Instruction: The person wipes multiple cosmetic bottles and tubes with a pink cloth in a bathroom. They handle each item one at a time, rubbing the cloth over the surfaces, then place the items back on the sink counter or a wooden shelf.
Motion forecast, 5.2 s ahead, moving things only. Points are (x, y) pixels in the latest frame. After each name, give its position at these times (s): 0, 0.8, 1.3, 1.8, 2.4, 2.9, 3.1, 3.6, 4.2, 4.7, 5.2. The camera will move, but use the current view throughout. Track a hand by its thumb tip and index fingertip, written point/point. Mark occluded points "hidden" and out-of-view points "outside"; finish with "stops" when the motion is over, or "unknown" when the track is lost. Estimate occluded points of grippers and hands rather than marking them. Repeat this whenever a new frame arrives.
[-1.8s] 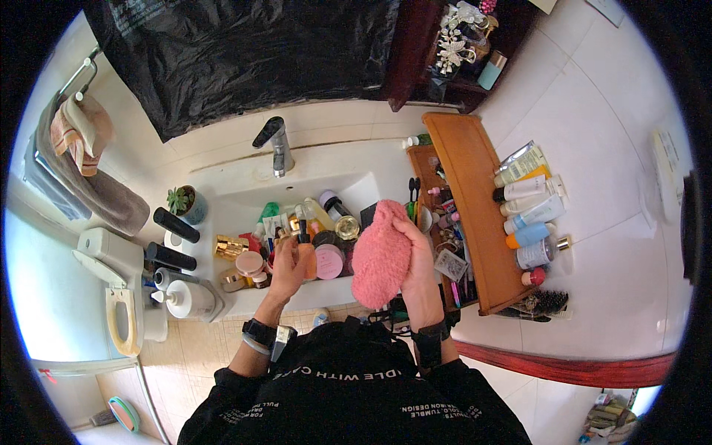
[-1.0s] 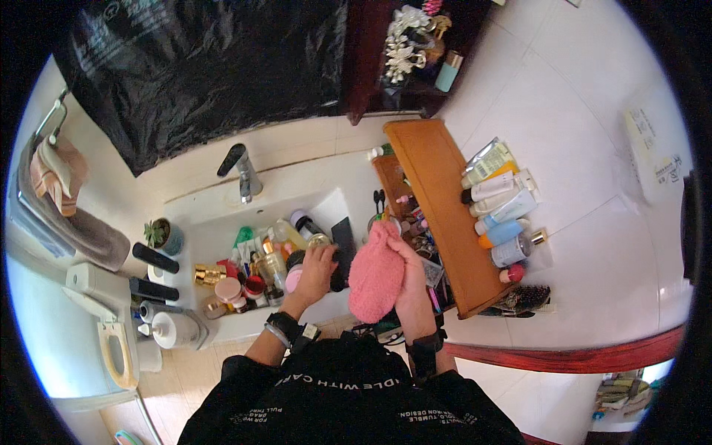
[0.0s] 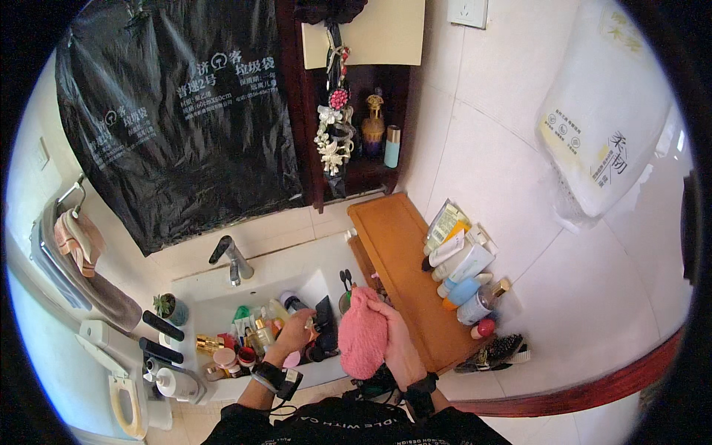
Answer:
pink cloth: (363, 334) (369, 285) (361, 275) (368, 278) (368, 280) (374, 286) (378, 283) (352, 297) (324, 325) (279, 320) (257, 344)
amber pump bottle: hidden hidden (329, 155) (330, 147) (332, 165) (346, 181) (349, 206) (326, 286) (299, 319) (257, 333) (234, 337)
ribbon of decorative hair clips: (335, 125) (319, 120) (302, 113) (303, 118) (308, 119) (328, 123) stops
left hand: (307, 328)/(314, 308) (350, 180)/(332, 156) (336, 180)/(311, 150) (350, 167)/(320, 137) (339, 176)/(321, 152) (352, 193)/(340, 162) (357, 224)/(343, 183) (333, 297)/(327, 266) (313, 343)/(302, 295) (268, 345)/(257, 307) (246, 353)/(237, 323)
right hand: (370, 301)/(357, 295) (386, 249)/(372, 244) (377, 242)/(365, 236) (385, 246)/(374, 241) (385, 249)/(372, 245) (392, 253)/(379, 250) (398, 249)/(384, 245) (343, 281)/(349, 246) (310, 307)/(318, 287) (266, 321)/(272, 304) (247, 319)/(252, 299)

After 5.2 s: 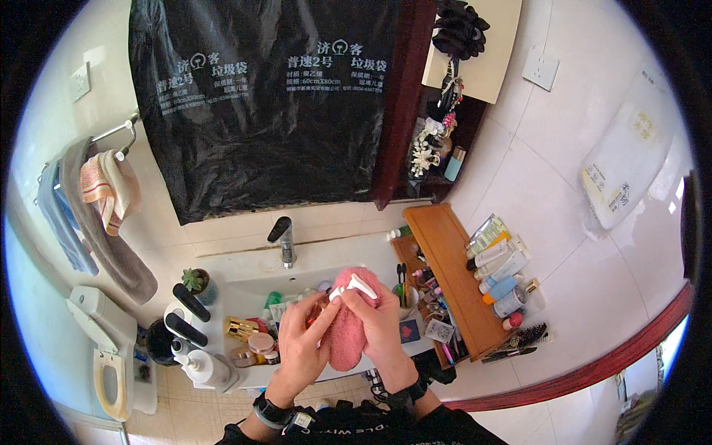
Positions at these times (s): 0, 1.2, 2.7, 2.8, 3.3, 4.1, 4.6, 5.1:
pink cloth: (349, 320) (399, 326) (411, 311) (408, 310) (403, 313) (397, 308) (384, 311) (386, 313)
amber pump bottle: (323, 314) (365, 327) (377, 335) (376, 333) (376, 331) (366, 305) (355, 300) (348, 295)
left hand: (325, 332)/(336, 298) (375, 345)/(363, 301) (386, 337)/(376, 293) (388, 334)/(376, 291) (385, 333)/(370, 287) (353, 290)/(355, 265) (326, 280)/(332, 258) (319, 274)/(343, 276)
right hand: (345, 294)/(347, 276) (393, 310)/(392, 293) (402, 303)/(401, 289) (398, 305)/(401, 291) (394, 306)/(393, 289) (381, 315)/(386, 302) (374, 313)/(373, 301) (373, 325)/(378, 313)

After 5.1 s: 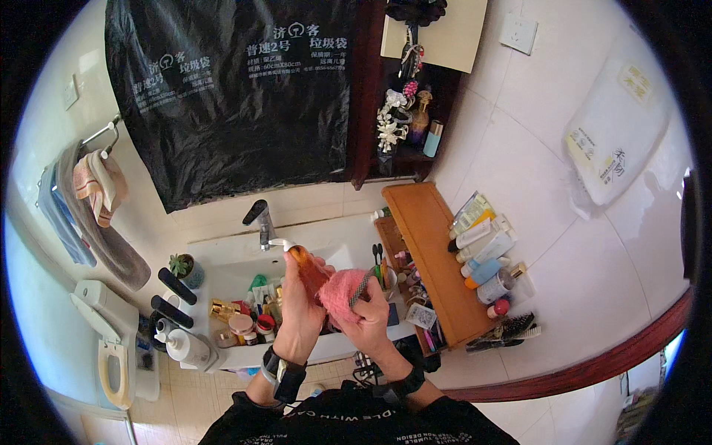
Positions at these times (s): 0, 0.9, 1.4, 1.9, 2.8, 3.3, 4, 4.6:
pink cloth: (344, 294) (339, 295) (350, 314) (351, 318) (353, 303) (348, 278) (314, 229) (321, 188)
amber pump bottle: (310, 275) (302, 270) (283, 271) (290, 303) (288, 298) hidden hidden hidden
left hand: (281, 253)/(306, 255) (281, 253)/(295, 246) (275, 259)/(269, 242) (302, 302)/(293, 288) (298, 305)/(304, 286) (362, 301)/(342, 243) (318, 237)/(315, 203) (317, 179)/(319, 142)
right hand: (331, 306)/(334, 294) (328, 299)/(328, 284) (362, 278)/(354, 278) (367, 281)/(360, 281) (369, 264)/(361, 264) (365, 247)/(352, 239) (399, 218)/(358, 212) (424, 174)/(394, 156)

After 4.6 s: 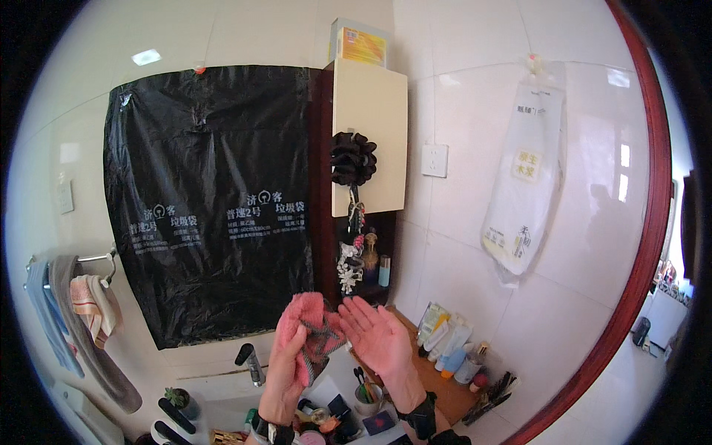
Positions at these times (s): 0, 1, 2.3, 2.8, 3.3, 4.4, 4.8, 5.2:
pink cloth: (308, 332) (324, 267) hidden (346, 232) (346, 233) (325, 284) (316, 305) (306, 337)
left hand: (305, 326)/(300, 297) (315, 260)/(312, 243) unknown
right hand: (381, 306)/(356, 298) (380, 263)/(366, 244) (381, 247)/(367, 233) (381, 245)/(366, 231) (378, 244)/(361, 232) (378, 279)/(358, 264) (371, 297)/(351, 286) (360, 319)/(340, 311)

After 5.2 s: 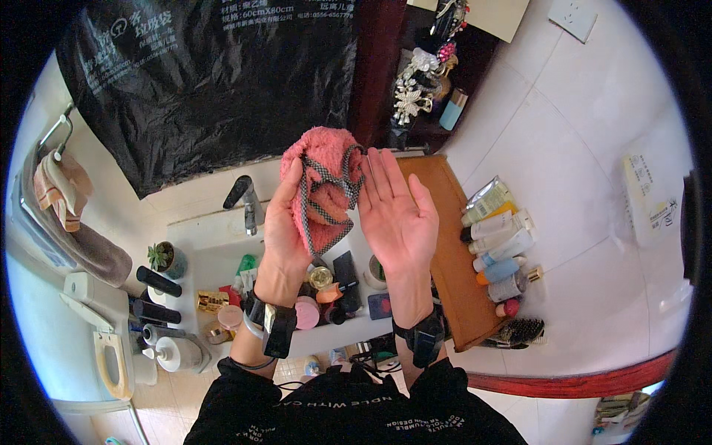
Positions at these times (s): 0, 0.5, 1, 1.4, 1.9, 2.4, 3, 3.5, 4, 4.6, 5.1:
pink cloth: (323, 187) (296, 222) (308, 256) (320, 276) (386, 268) (413, 244) (436, 221) (425, 204) (432, 200) (435, 197) (439, 200)
white and pale blue tube: hidden hidden hidden hidden hidden hidden hidden hidden hidden (412, 79) (420, 93)
left hand: (291, 160)/(322, 141) (254, 198)/(296, 179) (272, 243)/(311, 251) (319, 266)/(325, 269) (360, 250)/(373, 247) (387, 217)/(398, 208) (434, 221)/(437, 199) (432, 137)/(415, 119) (433, 128)/(405, 99) (434, 121)/(413, 94) (431, 128)/(420, 104)
right hand: (416, 175)/(386, 151) (387, 208)/(360, 185) (342, 240)/(321, 222) (342, 267)/(327, 259) (412, 253)/(398, 241) (457, 242)/(434, 228) (452, 210)/(438, 195) (444, 197)/(427, 185) (447, 196)/(434, 186) stops

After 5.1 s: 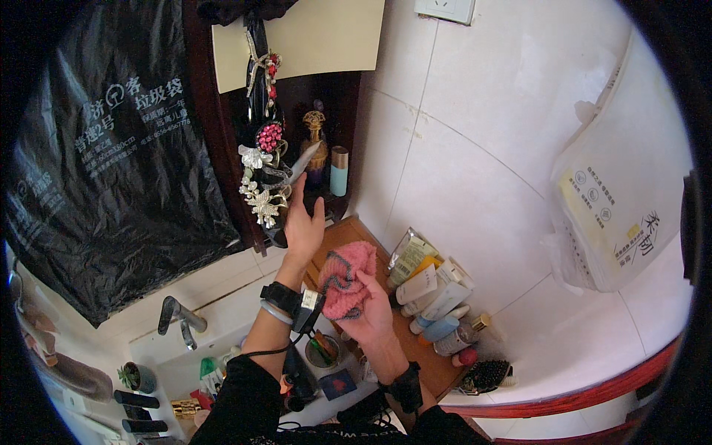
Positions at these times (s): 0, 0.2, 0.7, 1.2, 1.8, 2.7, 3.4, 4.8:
pink cloth: (348, 279) (347, 280) (360, 293) (310, 345) (279, 368) (240, 403) outside (228, 402)
white and pale blue tube: (300, 165) (313, 177) (294, 235) (280, 377) (265, 414) (213, 435) (196, 417) (229, 427)
left hand: (322, 199)/(305, 176) (323, 208)/(312, 183) (310, 272)/(299, 234) (298, 401)/(272, 371) (279, 436)/(255, 406) outside/(203, 427) (173, 442)/(187, 408) (205, 426)/(240, 426)
right hand: (359, 271)/(344, 261) (360, 272)/(344, 262) (378, 282)/(360, 266) (304, 354)/(307, 327) (273, 379)/(280, 357) (237, 412)/(241, 399) outside/(222, 442) (224, 410)/(227, 396)

